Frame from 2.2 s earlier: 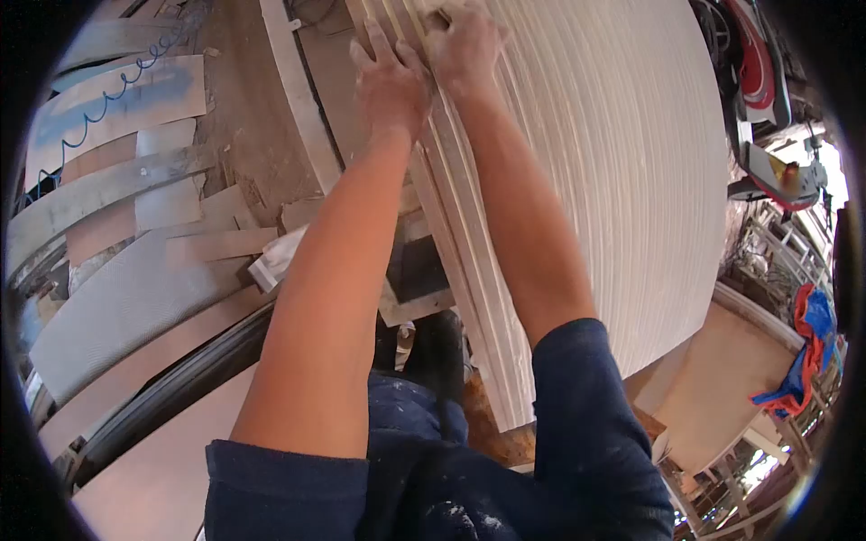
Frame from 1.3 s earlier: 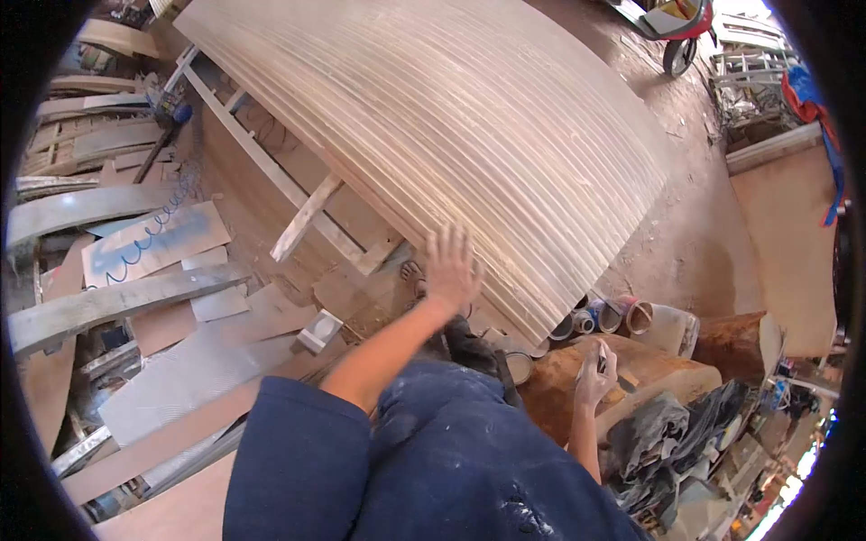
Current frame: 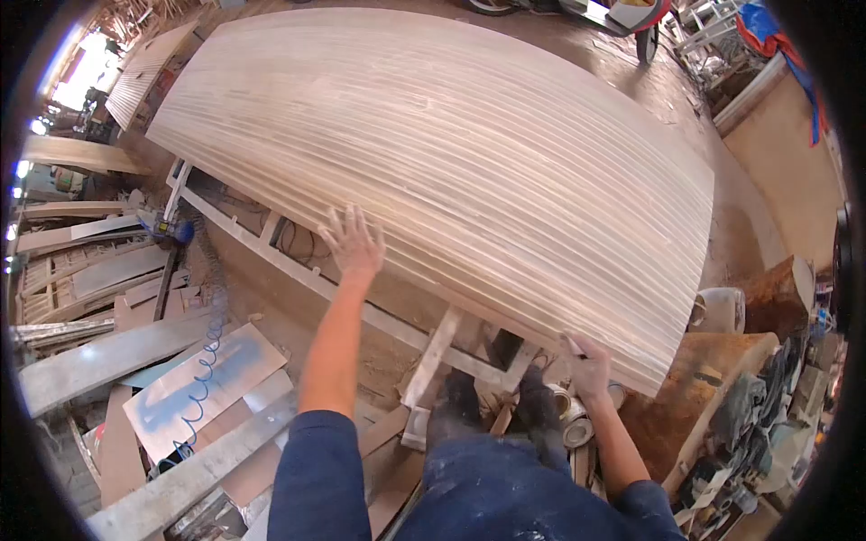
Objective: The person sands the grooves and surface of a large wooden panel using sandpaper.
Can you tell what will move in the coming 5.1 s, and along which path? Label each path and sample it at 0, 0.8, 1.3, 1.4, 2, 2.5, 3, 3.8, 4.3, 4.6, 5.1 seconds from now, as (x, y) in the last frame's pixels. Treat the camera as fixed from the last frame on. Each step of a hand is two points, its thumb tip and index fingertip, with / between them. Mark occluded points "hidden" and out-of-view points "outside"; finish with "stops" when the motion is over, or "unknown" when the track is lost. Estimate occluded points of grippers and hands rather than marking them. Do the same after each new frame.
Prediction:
folded piece of sandpaper: (574, 346) (440, 248) (440, 249) (427, 242) (360, 213) (406, 229) (428, 240) (291, 178) (334, 196) (362, 210) (372, 216)
left hand: (376, 224)/(354, 205) (313, 191)/(293, 176) (308, 190)/(291, 173) (309, 187)/(292, 171) (255, 161)/(242, 157) (257, 161)/(243, 155) (240, 150)/(226, 152) stops
right hand: (565, 348)/(566, 337) (438, 257)/(431, 243) (440, 257)/(430, 242) (426, 247)/(416, 233) (357, 218)/(351, 208) (401, 227)/(395, 220) (416, 240)/(409, 231) (293, 188)/(283, 177) (340, 205)/(329, 196) (359, 216)/(356, 206) (372, 223)/(365, 208)

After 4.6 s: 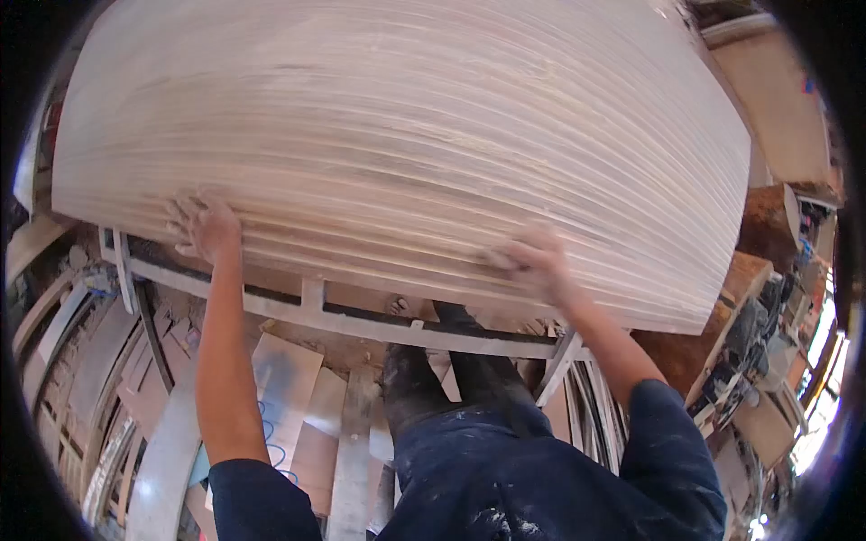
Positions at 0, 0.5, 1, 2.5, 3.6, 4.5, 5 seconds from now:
folded piece of sandpaper: (501, 258) (518, 264) (547, 275) (406, 239) (329, 231) (262, 218) (310, 221)
right hand: (495, 265)/(488, 253) (517, 272)/(505, 254) (526, 274)/(519, 259) (410, 252)/(383, 232) (325, 241)/(305, 229) (264, 221)/(249, 208) (309, 226)/(285, 210)

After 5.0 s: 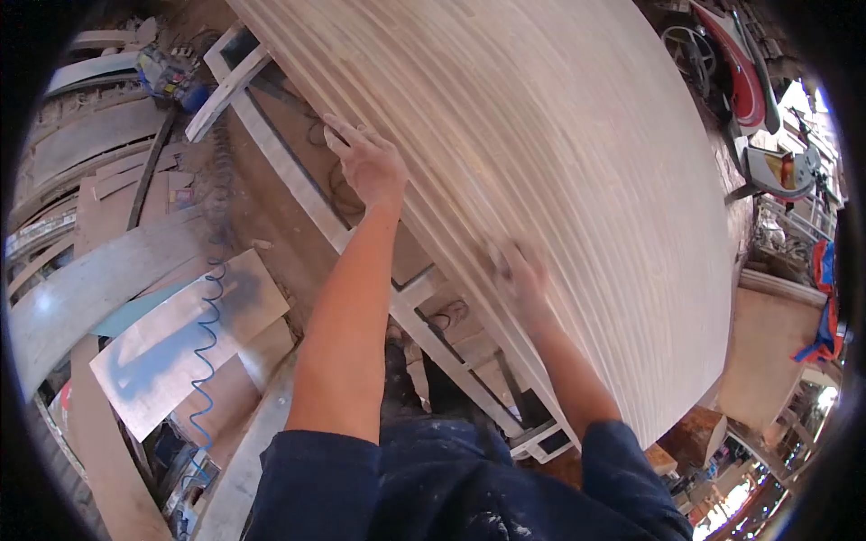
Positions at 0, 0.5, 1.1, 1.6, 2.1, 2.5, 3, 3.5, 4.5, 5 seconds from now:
folded piece of sandpaper: (502, 261) (539, 322) (515, 282) (439, 170) (602, 434) (593, 442) (568, 420) (543, 311) (482, 216) (473, 213)
left hand: (364, 130)/(325, 120) (365, 129)/(327, 118) (364, 133)/(334, 117) (369, 141)/(342, 120) (495, 268)/(499, 236) (568, 412)/(582, 389) (490, 270)/(501, 254) (334, 64)/(339, 51) (335, 57)/(336, 44) (338, 46)/(330, 36)
right hand: (493, 261)/(491, 236) (524, 308)/(528, 292) (501, 286)/(500, 269) (440, 196)/(437, 181) (599, 428)/(604, 421) (591, 441)/(598, 430) (562, 415)/(565, 403) (543, 307)/(543, 298) (485, 224)/(479, 214) (474, 212)/(471, 200)

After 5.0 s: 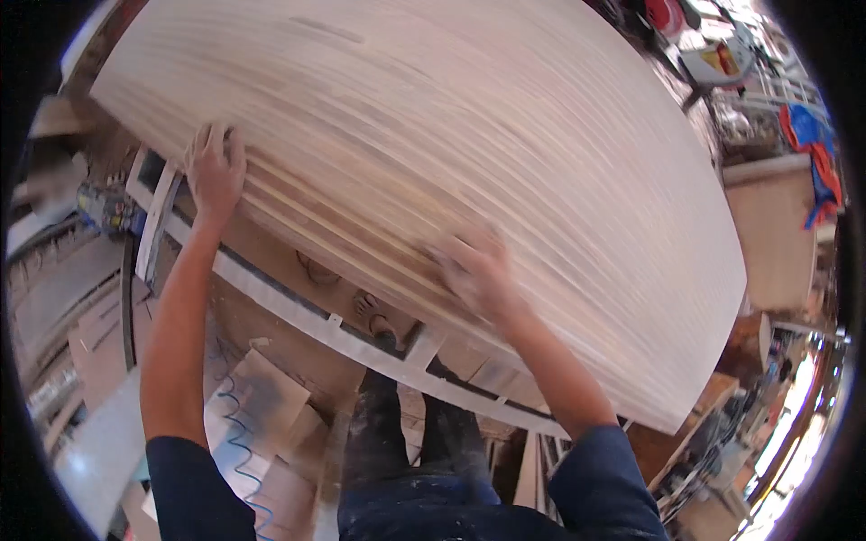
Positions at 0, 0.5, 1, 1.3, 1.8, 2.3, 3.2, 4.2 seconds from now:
folded piece of sandpaper: (442, 258) (276, 160) (245, 145) (346, 203) (319, 186) (349, 203) (232, 136) (505, 299)
left hand: (235, 134)/(225, 125) (207, 134)/(185, 127) (204, 132)/(184, 126) (201, 140)/(183, 127) stops
right hand: (443, 256)/(434, 245) (288, 168)/(286, 159) (253, 149)/(243, 133) (330, 193)/(312, 177) (302, 178)/(285, 164) (346, 205)/(322, 179) (248, 152)/(242, 139) (489, 300)/(485, 274)

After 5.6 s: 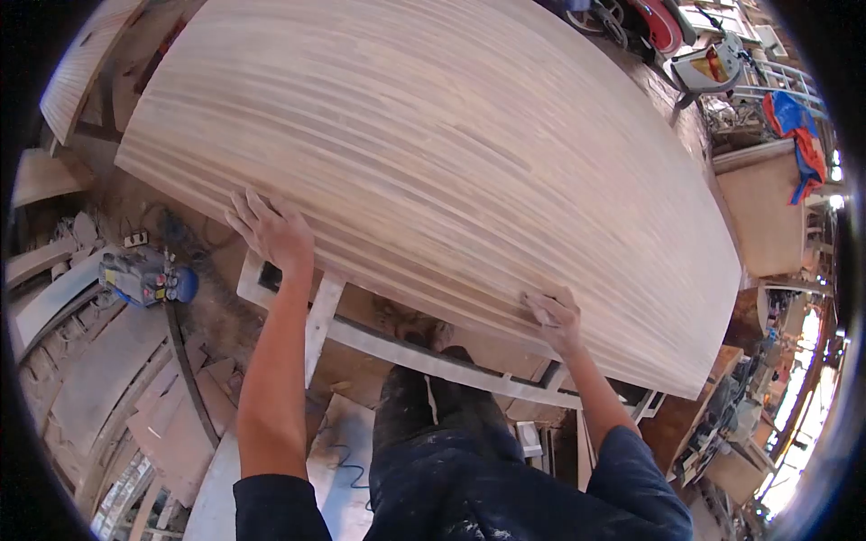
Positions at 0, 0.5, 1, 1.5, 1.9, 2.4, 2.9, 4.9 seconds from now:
folded piece of sandpaper: (539, 308) (504, 293) (380, 236) (410, 251) (475, 278) (443, 264) (468, 274) (347, 219)
right hand: (518, 303)/(516, 291) (491, 294)/(484, 279) (398, 249)/(383, 228) (410, 250)/(399, 237) (451, 272)/(440, 253) (429, 267)/(421, 248) (442, 273)/(433, 252) (350, 227)/(336, 208)

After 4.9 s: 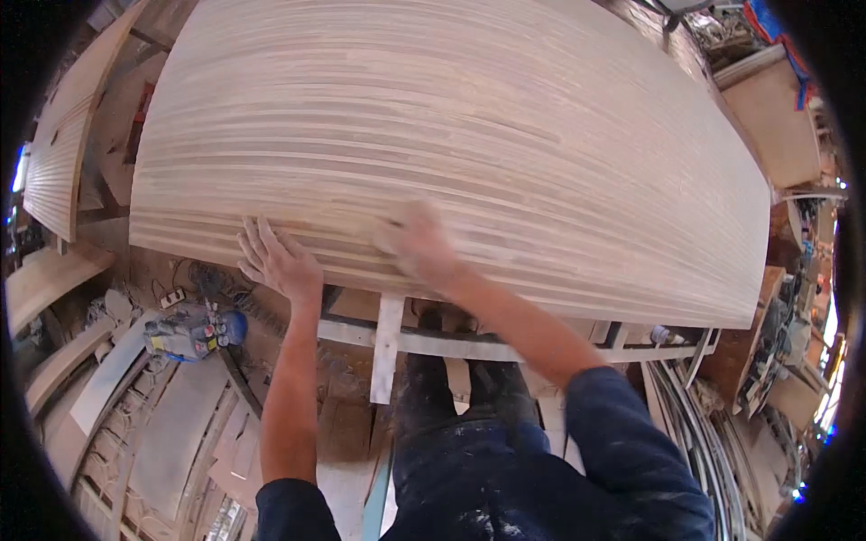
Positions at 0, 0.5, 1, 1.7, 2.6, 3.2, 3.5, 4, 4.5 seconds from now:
folded piece of sandpaper: (390, 235) (404, 239) (423, 242) (460, 256) (408, 246) (493, 258) (474, 257) (388, 240) (652, 234)
right hand: (395, 242)/(375, 228) (408, 244)/(397, 234) (432, 261)/(409, 237) (461, 267)/(447, 247) (411, 251)/(406, 245) (499, 265)/(482, 252) (487, 269)/(468, 256) (393, 252)/(372, 239) (649, 235)/(652, 224)

